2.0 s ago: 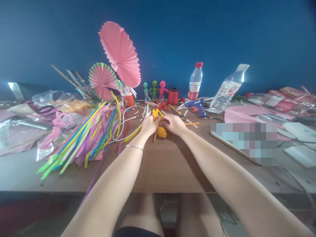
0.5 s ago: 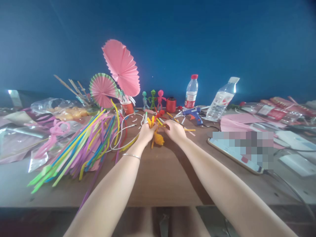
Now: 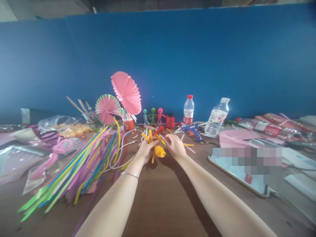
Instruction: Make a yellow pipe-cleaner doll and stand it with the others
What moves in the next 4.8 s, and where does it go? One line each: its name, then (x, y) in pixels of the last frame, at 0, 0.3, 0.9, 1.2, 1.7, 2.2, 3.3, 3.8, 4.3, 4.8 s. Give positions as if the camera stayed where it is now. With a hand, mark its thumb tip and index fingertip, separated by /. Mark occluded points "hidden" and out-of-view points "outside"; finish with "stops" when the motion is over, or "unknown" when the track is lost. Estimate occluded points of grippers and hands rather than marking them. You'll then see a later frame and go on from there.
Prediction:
left hand: (159, 142)/(157, 138) (156, 140)/(154, 139) (162, 147)/(161, 148) (158, 140)/(158, 142) (158, 140)/(156, 136) (161, 142)/(158, 136) (156, 140)/(157, 141) (159, 139)/(159, 138) stops
right hand: (165, 140)/(165, 138) (165, 142)/(160, 142) (165, 139)/(162, 140) (161, 144)/(160, 145) (166, 140)/(161, 139) (164, 142)/(160, 140) (164, 140)/(164, 138) (162, 139)/(160, 139) stops

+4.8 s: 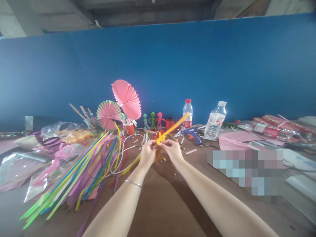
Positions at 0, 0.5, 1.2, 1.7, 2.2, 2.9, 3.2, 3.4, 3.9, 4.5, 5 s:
yellow pipe-cleaner doll: (159, 145) (160, 145) (158, 145) (159, 142) (162, 145) (159, 146) (161, 147) (159, 148) (159, 149) (159, 152) (157, 148)
left hand: (159, 145)/(161, 143) (160, 146)/(160, 140) (157, 143)/(159, 142) (160, 145)/(162, 142) (160, 143)/(162, 142) (160, 142)/(161, 142) (163, 145)/(164, 144) (161, 144)/(161, 142) (160, 145)/(160, 142) (166, 149)/(163, 145) (162, 144)/(159, 140)
right hand: (160, 144)/(161, 144) (163, 144)/(162, 144) (161, 144)/(161, 144) (162, 143)/(161, 143) (162, 143)/(161, 142) (165, 140)/(162, 143) (163, 141)/(164, 143) (165, 142)/(166, 141) (166, 141)/(168, 140) (165, 141)/(167, 143) (165, 141)/(164, 142)

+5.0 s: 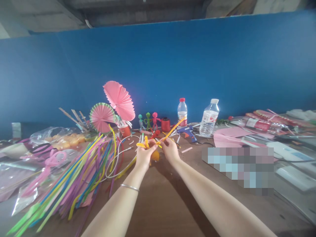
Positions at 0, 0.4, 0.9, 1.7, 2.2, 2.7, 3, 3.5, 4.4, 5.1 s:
left hand: (157, 145)/(154, 141) (151, 143)/(148, 140) (153, 148)/(154, 145) (155, 146)/(155, 148) (155, 148)/(154, 142) (155, 147)/(154, 140) (156, 147)/(153, 140) (154, 145)/(152, 143) stops
right hand: (160, 142)/(160, 143) (155, 147)/(155, 148) (159, 146)/(156, 147) (159, 145)/(157, 145) (158, 146)/(158, 148) (157, 144)/(161, 146) (157, 143)/(158, 144) (156, 145)/(154, 144) (156, 146)/(156, 143) (158, 146)/(156, 147)

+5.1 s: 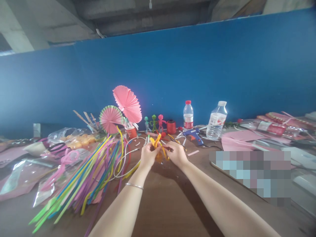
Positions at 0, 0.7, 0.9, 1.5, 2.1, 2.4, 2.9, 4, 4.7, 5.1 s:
left hand: (161, 148)/(159, 145) (164, 148)/(162, 145) (162, 147)/(160, 144) (159, 146)/(157, 144) (161, 147)/(160, 143) (155, 144)/(151, 141) (159, 147)/(160, 143) (163, 147)/(164, 146) (162, 146)/(163, 146) (164, 149)/(163, 148)

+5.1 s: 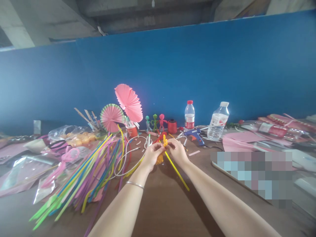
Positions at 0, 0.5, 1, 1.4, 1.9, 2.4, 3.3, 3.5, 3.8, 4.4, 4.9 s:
yellow pipe-cleaner doll: (162, 149) (161, 151) (161, 153) (161, 153) (161, 152) (157, 149) (159, 155) (159, 153) (161, 154) (158, 158) (162, 154)
left hand: (165, 148)/(164, 148) (163, 146)/(162, 145) (164, 147)/(164, 145) (162, 145)/(163, 146) (161, 144)/(164, 144) (156, 143)/(156, 144) (162, 146)/(162, 148) (163, 147)/(162, 148) (166, 149)/(165, 147) (162, 145)/(163, 150) (164, 146)/(165, 144)

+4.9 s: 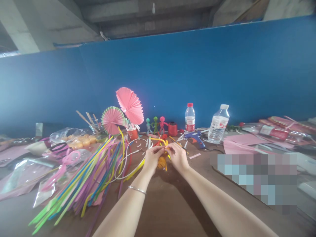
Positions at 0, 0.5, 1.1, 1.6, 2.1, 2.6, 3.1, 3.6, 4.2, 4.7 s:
left hand: (165, 149)/(165, 147) (165, 150)/(167, 149) (164, 149)/(165, 152) (162, 147)/(163, 150) (159, 147)/(159, 150) (163, 149)/(161, 153) (164, 150)/(165, 151) (162, 148)/(162, 152) (165, 150)/(165, 147) (163, 150)/(165, 149)

